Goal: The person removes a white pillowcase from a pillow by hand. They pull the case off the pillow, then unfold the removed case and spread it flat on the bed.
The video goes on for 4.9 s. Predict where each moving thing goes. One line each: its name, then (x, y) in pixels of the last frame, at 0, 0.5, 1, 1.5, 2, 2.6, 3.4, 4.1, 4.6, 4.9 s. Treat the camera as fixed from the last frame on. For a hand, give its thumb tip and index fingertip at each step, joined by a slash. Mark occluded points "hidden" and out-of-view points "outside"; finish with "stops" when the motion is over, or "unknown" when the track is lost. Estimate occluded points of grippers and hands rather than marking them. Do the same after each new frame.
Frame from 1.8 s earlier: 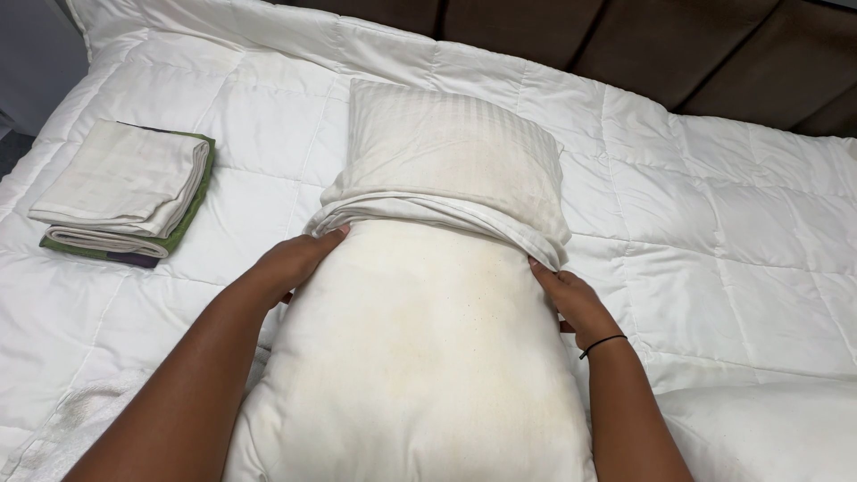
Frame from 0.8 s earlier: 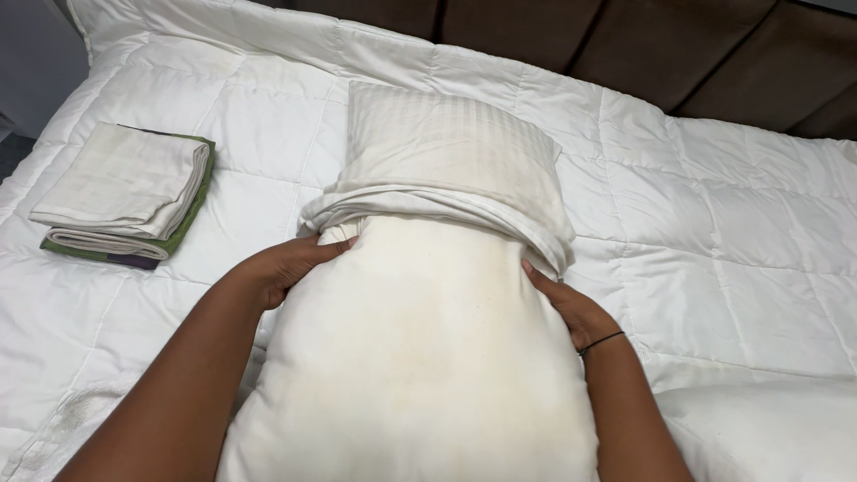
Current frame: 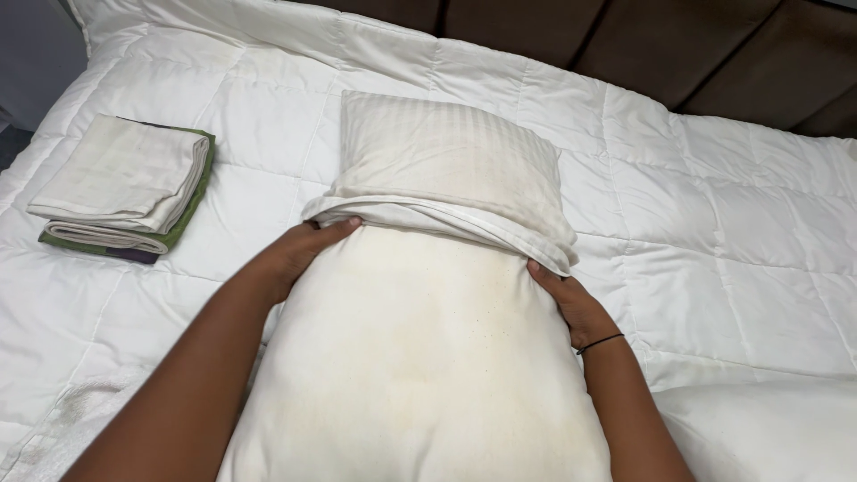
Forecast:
cream-white pillow: (428, 327) (426, 330) (430, 330) (426, 335) (430, 335) (429, 333) (430, 327) (432, 329) (433, 337) (435, 345)
white striped pillowcase: (447, 177) (447, 177) (449, 179) (445, 185) (450, 185) (452, 170) (456, 170) (455, 174) (453, 187) (453, 197)
left hand: (359, 224)/(349, 239) (361, 234)/(333, 251) (372, 247)/(329, 234) (363, 248)/(333, 249) (354, 226)/(316, 256) (358, 229)/(339, 201) (358, 220)/(336, 222) (335, 221)/(322, 245) (361, 245)/(339, 237) (357, 255)/(341, 257)
right hand: (528, 264)/(525, 266) (536, 265)/(547, 294) (532, 271)/(522, 279) (529, 275)/(542, 265) (548, 285)/(566, 311) (534, 258)/(558, 242) (550, 247)/(548, 262) (546, 260)/(549, 293) (546, 277)/(541, 274) (541, 291)/(549, 292)

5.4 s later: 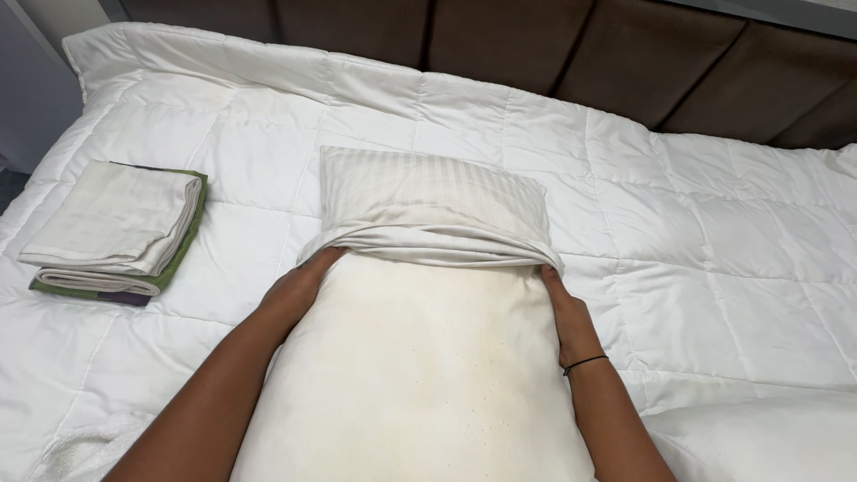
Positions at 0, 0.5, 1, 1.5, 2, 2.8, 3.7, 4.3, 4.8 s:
white striped pillowcase: (434, 210) (434, 221) (434, 232) (433, 234) (436, 216) (430, 224) (430, 218) (429, 214) (432, 212)
left hand: (338, 247)/(333, 275) (357, 281)/(340, 279) (350, 305)/(332, 281) (337, 300)/(321, 267) (340, 283)/(322, 240) (357, 323)/(322, 255) (359, 293)/(360, 282) (348, 270)/(331, 270) (361, 278)/(329, 225)
right hand: (548, 267)/(533, 286) (528, 288)/(520, 298) (529, 305)/(523, 299) (529, 311)/(563, 325) (537, 285)/(541, 265) (505, 307)/(566, 251) (513, 303)/(505, 295) (516, 289)/(523, 296) (507, 286)/(530, 265)

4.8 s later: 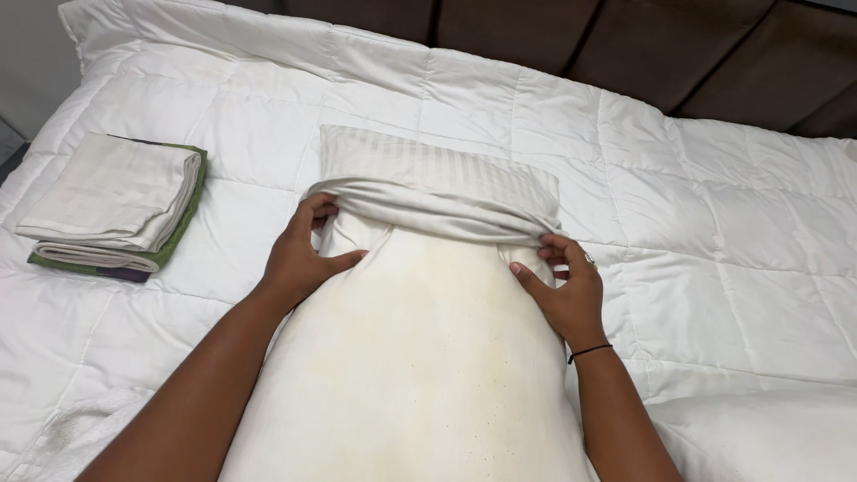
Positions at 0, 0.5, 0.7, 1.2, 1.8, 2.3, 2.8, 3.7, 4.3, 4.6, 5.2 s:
cream-white pillow: (422, 344) (418, 344) (419, 343) (416, 353) (418, 350) (415, 349) (416, 364) (418, 361) stops
white striped pillowcase: (438, 190) (434, 190) (434, 189) (434, 203) (433, 204) (432, 202) (431, 223) (433, 215) (435, 206) stops
left hand: (364, 257)/(331, 202) (346, 231)/(311, 218) (335, 228)/(327, 255) (355, 269)/(350, 265) (368, 262)/(324, 226) (355, 238)/(329, 237) (352, 277)/(333, 257) (360, 263)/(323, 272) (359, 258)/(348, 215) (357, 255)/(350, 239) (354, 253)/(343, 224)
right hand: (514, 268)/(538, 247) (543, 254)/(570, 265) (537, 255)/(527, 275) (524, 282)/(523, 284) (522, 264)/(534, 250) (532, 263)/(524, 281) (524, 280)/(542, 281) (519, 269)/(531, 267) (502, 276)/(507, 247) (506, 275)/(512, 260) (508, 268)/(518, 255)

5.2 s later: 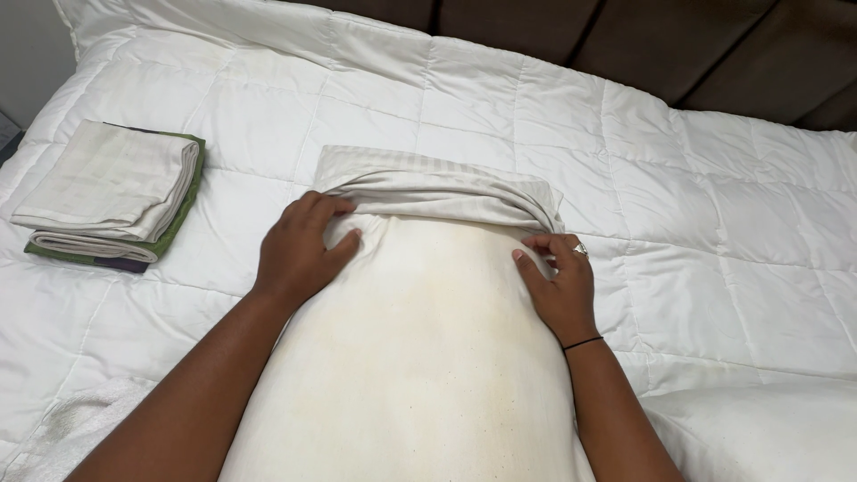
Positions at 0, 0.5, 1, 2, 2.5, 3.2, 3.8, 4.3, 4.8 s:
cream-white pillow: (418, 341) (419, 342) (419, 343) (420, 341) (418, 340) (413, 337) (414, 338) (414, 337) (412, 378)
white striped pillowcase: (439, 189) (439, 188) (437, 190) (438, 187) (436, 186) (432, 187) (433, 186) (434, 184) (430, 234)
left hand: (357, 237)/(347, 206) (353, 232)/(335, 203) (342, 227)/(321, 238) (359, 230)/(323, 204) (344, 215)/(333, 229) (346, 228)/(337, 230) (355, 227)/(326, 202) (342, 211)/(329, 220) (337, 294)/(332, 275)
right hand: (514, 255)/(525, 242) (527, 252)/(544, 232) (538, 254)/(543, 260) (530, 252)/(539, 247) (536, 247)/(520, 256) (529, 260)/(533, 251) (527, 268)/(542, 229) (537, 252)/(521, 254) (520, 311)/(514, 297)

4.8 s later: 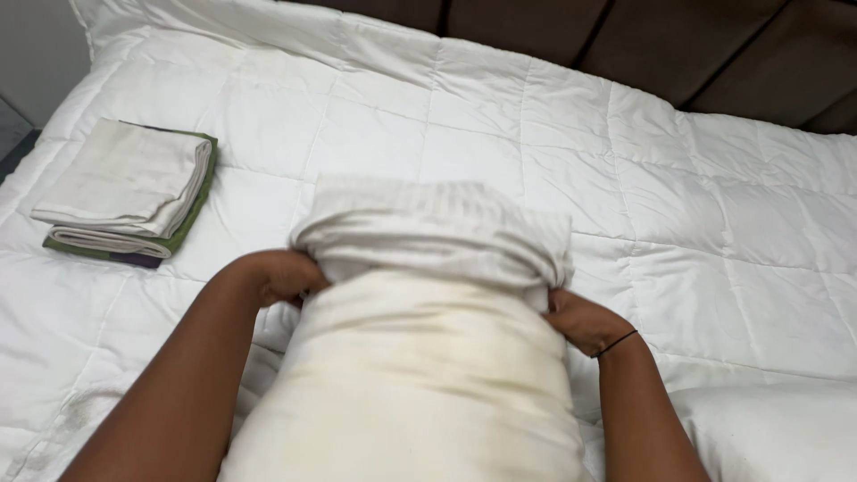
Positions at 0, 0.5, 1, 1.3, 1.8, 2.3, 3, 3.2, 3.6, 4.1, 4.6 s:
cream-white pillow: (418, 375) (422, 359) (420, 342) (425, 338) (423, 338) (423, 336) (422, 332) (425, 331) (423, 335) (424, 331) (422, 315)
white striped pillowcase: (437, 233) (434, 215) (433, 188) (437, 180) (435, 177) (432, 173) (430, 169) (434, 168) (425, 170) (437, 172) (437, 172)
left hand: (345, 290)/(339, 273) (344, 252)/(335, 248) (362, 237)/(306, 173) (366, 232)/(325, 203) (366, 247)/(333, 178) (348, 214)/(325, 205) (355, 222)/(350, 185) (359, 227)/(345, 177) (354, 237)/(321, 176) (347, 193)/(332, 180) (298, 128)/(349, 146)
right hand: (525, 310)/(518, 296) (526, 275)/(528, 272) (511, 274)/(565, 220) (523, 266)/(546, 241) (511, 268)/(535, 210) (520, 249)/(539, 232) (522, 233)/(529, 219) (513, 237)/(524, 208) (508, 244)/(528, 208) (551, 213)/(526, 220) (617, 221)/(534, 205)

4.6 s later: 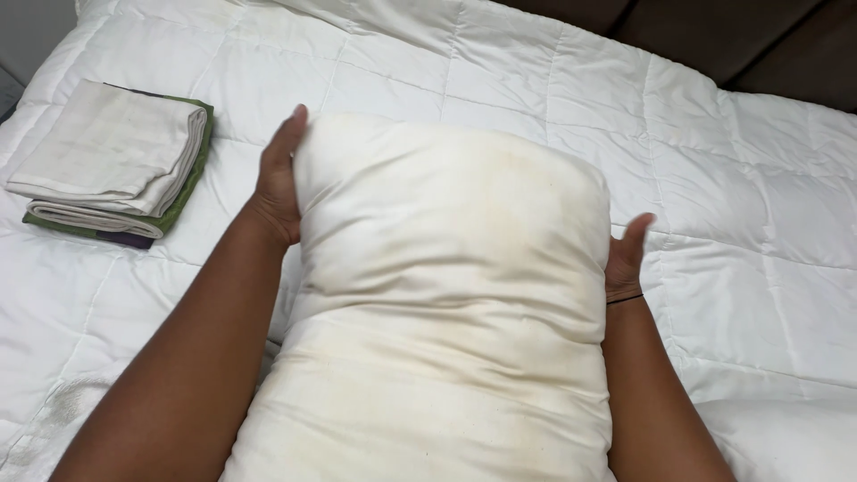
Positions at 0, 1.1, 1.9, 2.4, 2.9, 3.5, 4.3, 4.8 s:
cream-white pillow: (439, 319) (450, 336) (563, 216) (777, 201) (840, 371) (827, 370) (823, 287) (823, 287)
left hand: (308, 108)/(364, 129) (386, 390)/(331, 358) (789, 180)/(614, 131) outside outside outside (789, 355)/(723, 284) (474, 261)/(460, 214)
right hand: (664, 224)/(563, 199) (616, 425)/(600, 410) outside outside outside outside outside (523, 280)/(516, 226)

